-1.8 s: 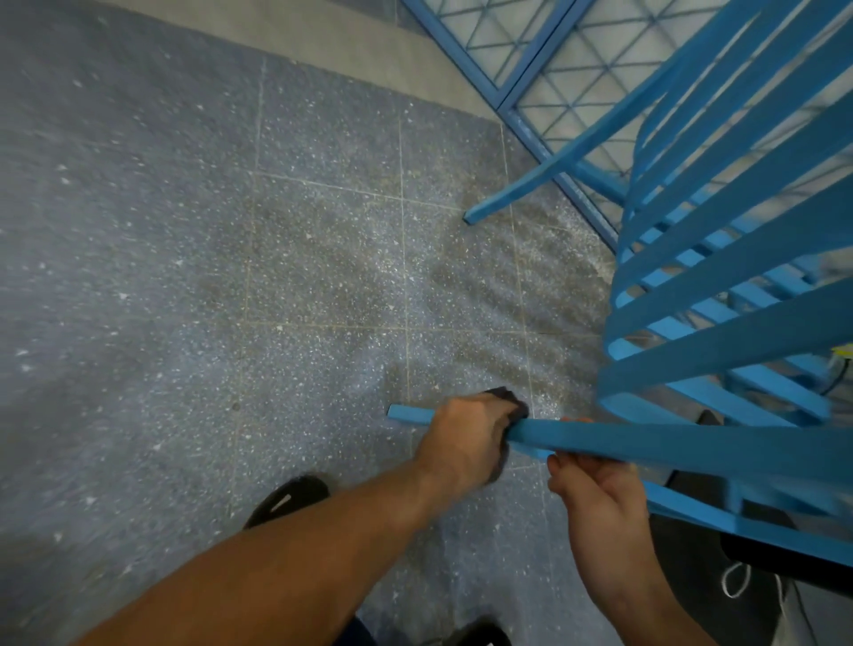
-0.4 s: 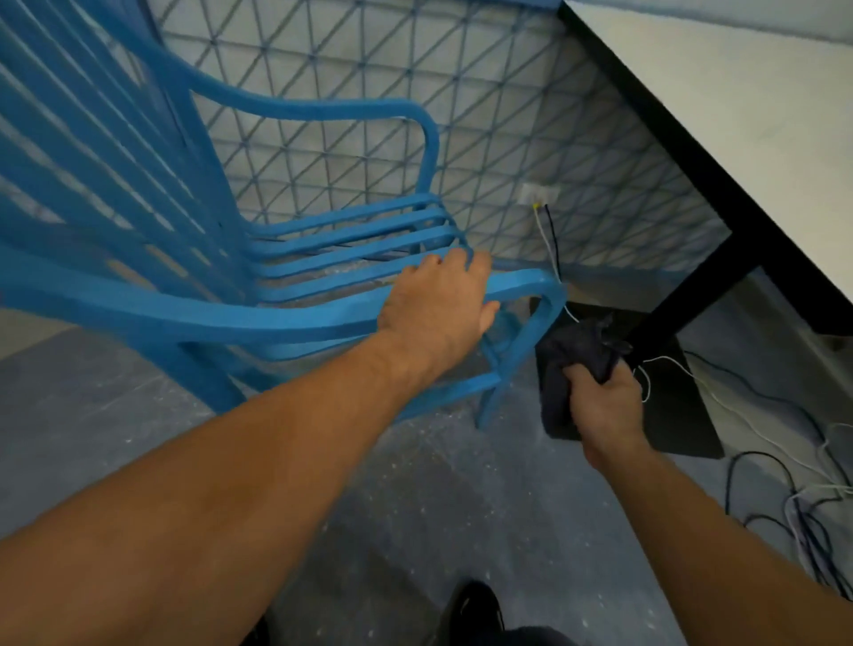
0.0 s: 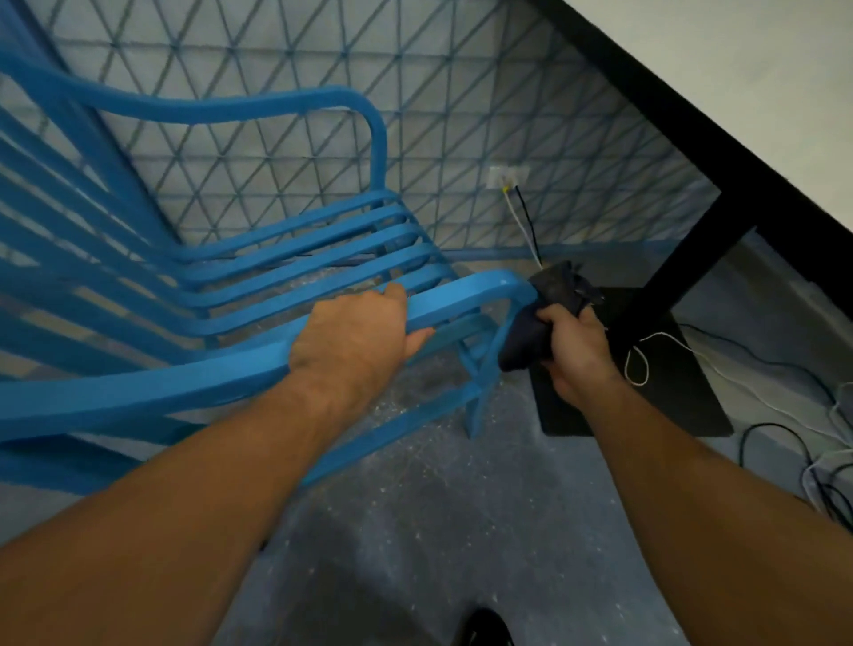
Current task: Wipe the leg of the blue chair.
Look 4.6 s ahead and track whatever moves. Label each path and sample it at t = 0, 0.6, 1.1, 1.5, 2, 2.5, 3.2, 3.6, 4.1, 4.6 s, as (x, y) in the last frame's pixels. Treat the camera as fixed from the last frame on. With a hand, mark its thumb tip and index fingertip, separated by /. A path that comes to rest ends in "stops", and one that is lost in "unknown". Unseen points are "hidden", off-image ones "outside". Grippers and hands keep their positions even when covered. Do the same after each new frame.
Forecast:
dark grey rag: (546, 313) (435, 374) (446, 493) (386, 494) (362, 469) (350, 459) (352, 455) (349, 448) (349, 444) (349, 433)
blue slatted chair: (253, 293) (206, 283) (198, 290) (237, 307) stops
left hand: (435, 317)/(392, 298) (307, 372)/(259, 343) (339, 347)/(301, 367) (252, 358)/(237, 346) (311, 469)/(312, 435) (314, 469)/(317, 429) (302, 474)/(313, 431) (306, 476)/(316, 434) (314, 445)/(327, 438) (331, 399)/(332, 412)
right hand: (540, 313)/(552, 300) (429, 383)/(419, 372) (446, 491)/(449, 463) (396, 482)/(398, 473) (371, 462)/(373, 460) (349, 464)/(345, 461) (351, 456)/(350, 446) (342, 442)/(344, 429) (345, 440)/(352, 425) (345, 440)/(342, 420)

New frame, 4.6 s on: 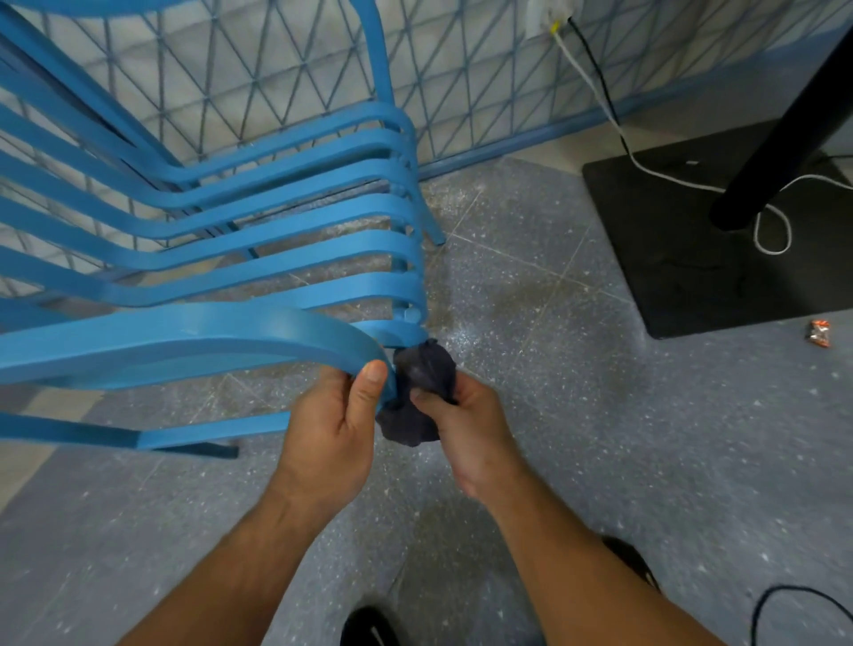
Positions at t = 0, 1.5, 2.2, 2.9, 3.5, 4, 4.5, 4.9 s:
dark grey rag: (417, 388) (403, 353) (443, 412) (446, 414) (428, 406) (427, 406) (461, 422) (451, 417)
left hand: (376, 359)/(386, 371) (387, 426)/(398, 417) (399, 429)/(386, 395) (405, 419)/(390, 400) (383, 448)/(377, 427) (386, 452)/(379, 433) (404, 425)/(373, 416) (409, 417)/(381, 406)
right hand: (413, 397)/(405, 374) (400, 365)/(391, 338) (447, 423)/(442, 416) (450, 428)/(446, 417) (421, 419)/(423, 411) (423, 423)/(422, 413) (455, 437)/(457, 430) (454, 431)/(450, 424)

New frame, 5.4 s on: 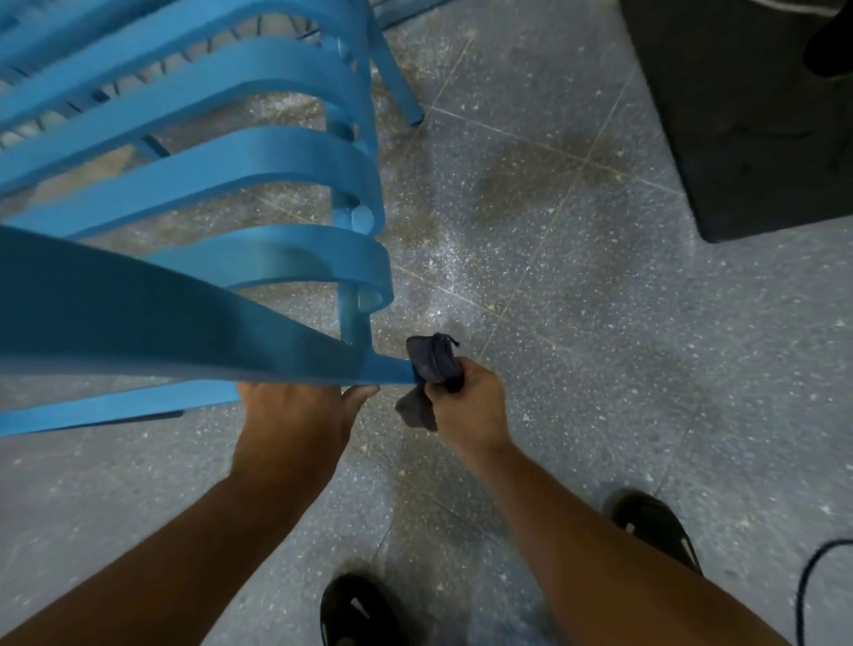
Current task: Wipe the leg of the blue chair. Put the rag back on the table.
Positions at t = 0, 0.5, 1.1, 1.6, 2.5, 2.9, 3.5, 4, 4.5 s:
dark grey rag: (431, 373) (436, 376) (436, 371) (413, 371) (403, 316) hidden hidden hidden hidden
left hand: (362, 399)/(322, 368) (371, 375)/(324, 389) (374, 381)/(332, 368) (303, 373)/(239, 336) unknown
right hand: (432, 386)/(428, 378) (438, 391)/(432, 382) (437, 380)/(434, 373) (410, 386)/(403, 381) (395, 317)/(385, 236) unknown

